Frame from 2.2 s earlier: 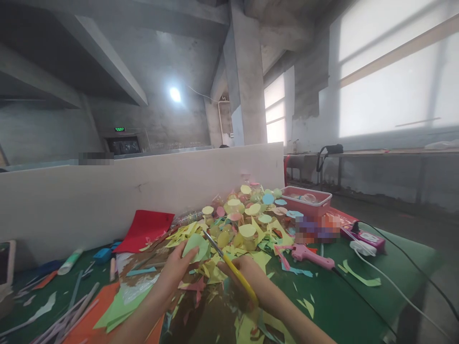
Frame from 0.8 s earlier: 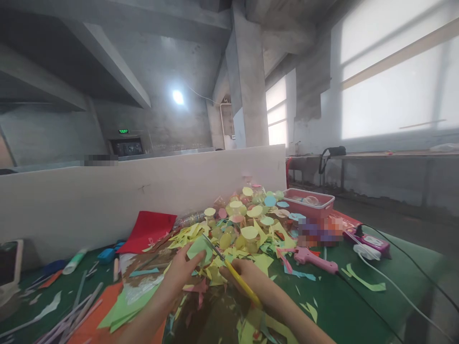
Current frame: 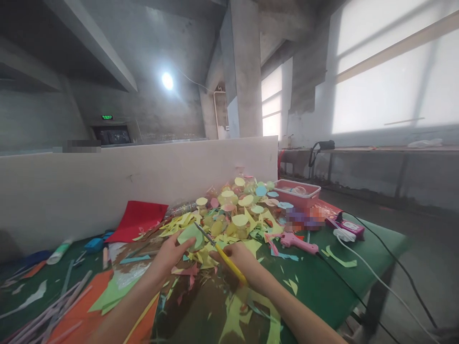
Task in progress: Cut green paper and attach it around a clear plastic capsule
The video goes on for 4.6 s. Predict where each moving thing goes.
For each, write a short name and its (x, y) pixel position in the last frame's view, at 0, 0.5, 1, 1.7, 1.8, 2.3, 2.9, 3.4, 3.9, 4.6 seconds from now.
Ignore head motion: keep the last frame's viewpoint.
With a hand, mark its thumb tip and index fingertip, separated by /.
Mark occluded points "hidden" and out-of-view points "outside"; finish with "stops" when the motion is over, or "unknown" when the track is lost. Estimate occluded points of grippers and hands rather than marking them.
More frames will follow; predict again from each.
left hand: (197, 237)/(195, 233) (198, 235)/(194, 233) (199, 236)/(197, 235) (196, 233)/(195, 231) (196, 233)/(194, 229) (190, 229)/(190, 228) (190, 229)/(190, 229) (194, 230)/(192, 232) (190, 230)/(190, 232) (197, 237)/(199, 232)
right hand: (210, 254)/(229, 267) (209, 261)/(223, 264) (210, 255)/(227, 264) (210, 256)/(223, 260) stops

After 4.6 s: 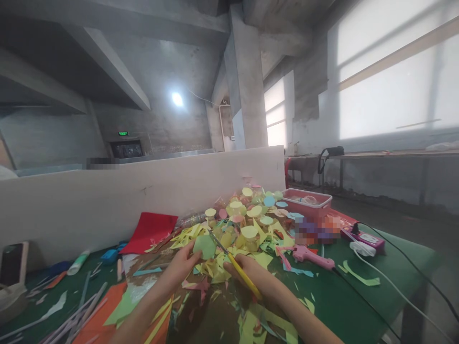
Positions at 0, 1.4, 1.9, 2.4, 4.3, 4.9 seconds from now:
yellow-handled scissors: (235, 264) (236, 261) (235, 266) (236, 261) (235, 276) (234, 271)
capsule with green paper top: (204, 248) (205, 248) (204, 249) (207, 250) (197, 263) (200, 260)
left hand: (209, 248)/(210, 243) (207, 249)/(208, 242) (207, 249)/(205, 242) (209, 252)/(208, 245) (202, 261)/(200, 255) (203, 263)/(200, 257)
right hand: (223, 265)/(232, 274) (223, 262)/(240, 276) (224, 270)/(235, 273) (224, 265)/(241, 276) (222, 282)/(239, 289) (221, 278)/(237, 282)

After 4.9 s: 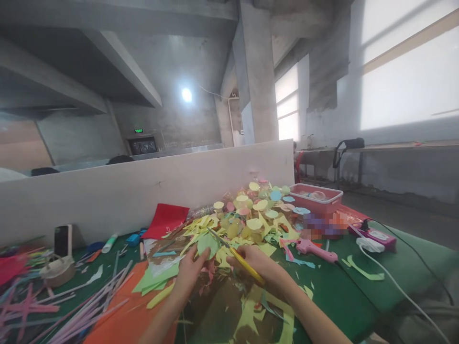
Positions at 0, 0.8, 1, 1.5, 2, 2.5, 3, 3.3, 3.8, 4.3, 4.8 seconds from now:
yellow-handled scissors: (237, 256) (237, 259) (240, 258) (239, 262) (238, 262) (238, 260) (236, 263) (235, 264) (233, 263) (233, 265) (232, 267)
left hand: (210, 248)/(208, 243) (209, 247)/(208, 241) (204, 245)/(205, 241) (209, 248)/(208, 245) (205, 247)/(205, 245) (202, 246)/(203, 241) (204, 247)/(203, 241) (203, 247)/(204, 243) (201, 246)/(202, 242) (201, 246)/(204, 244) (204, 250)/(203, 244)
right hand: (226, 261)/(240, 266) (225, 264)/(241, 268) (228, 265)/(239, 264) (228, 265)/(242, 273) (223, 265)/(244, 272) (225, 264)/(238, 267) (222, 267)/(239, 274) (220, 265)/(238, 277) (218, 265)/(239, 276) (220, 270)/(235, 272) (224, 265)/(235, 267)

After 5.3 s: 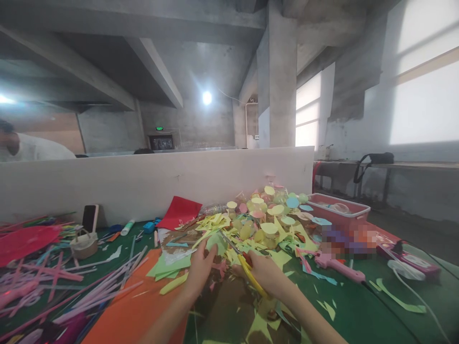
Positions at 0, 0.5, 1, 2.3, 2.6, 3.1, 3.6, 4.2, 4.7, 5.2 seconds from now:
capsule with green paper top: (216, 245) (212, 248) (212, 246) (218, 243) (230, 246) (232, 239) (270, 188) (275, 186) hidden hidden
left hand: (217, 243)/(214, 237) (217, 244)/(214, 240) (220, 242)/(216, 239) (214, 236)/(217, 241) (220, 239)/(222, 242) (233, 244)/(226, 233) (271, 192)/(266, 187) (278, 185)/(274, 185) (256, 180)/(256, 178) (202, 240)/(203, 243)
right hand: (234, 263)/(247, 267) (233, 265)/(245, 267) (236, 262)/(247, 271) (245, 258)/(246, 252) (242, 264)/(238, 250) (244, 260)/(238, 256) (244, 261)/(243, 257) (246, 259)/(249, 257) (246, 262)/(249, 261) (246, 261)/(248, 265)

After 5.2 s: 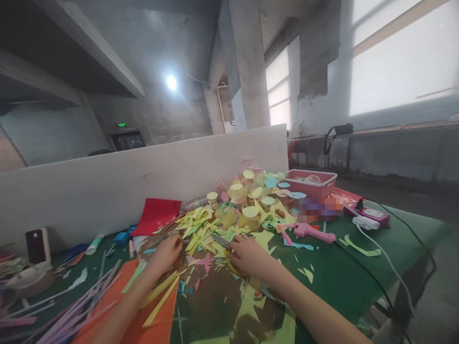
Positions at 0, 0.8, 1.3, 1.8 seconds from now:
left hand: (181, 243)/(183, 245) (183, 211)/(182, 210) (192, 202)/(189, 202) unknown

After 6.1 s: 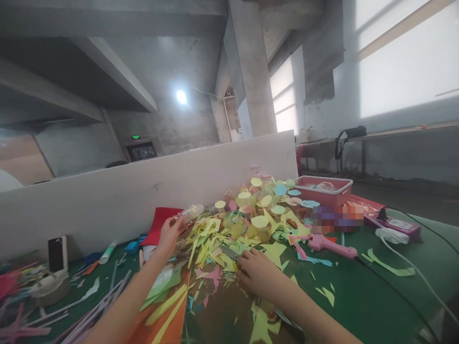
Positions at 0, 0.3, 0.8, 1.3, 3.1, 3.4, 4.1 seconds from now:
stack of clear plastic capsules: hidden (208, 231) (213, 240) (222, 243) (214, 242) stops
right hand: (240, 270)/(242, 276) (236, 261)/(237, 268) (235, 255)/(235, 262) (229, 266)/(227, 244) (227, 293)/(211, 285) (229, 294)/(211, 291) (230, 282)/(218, 279)

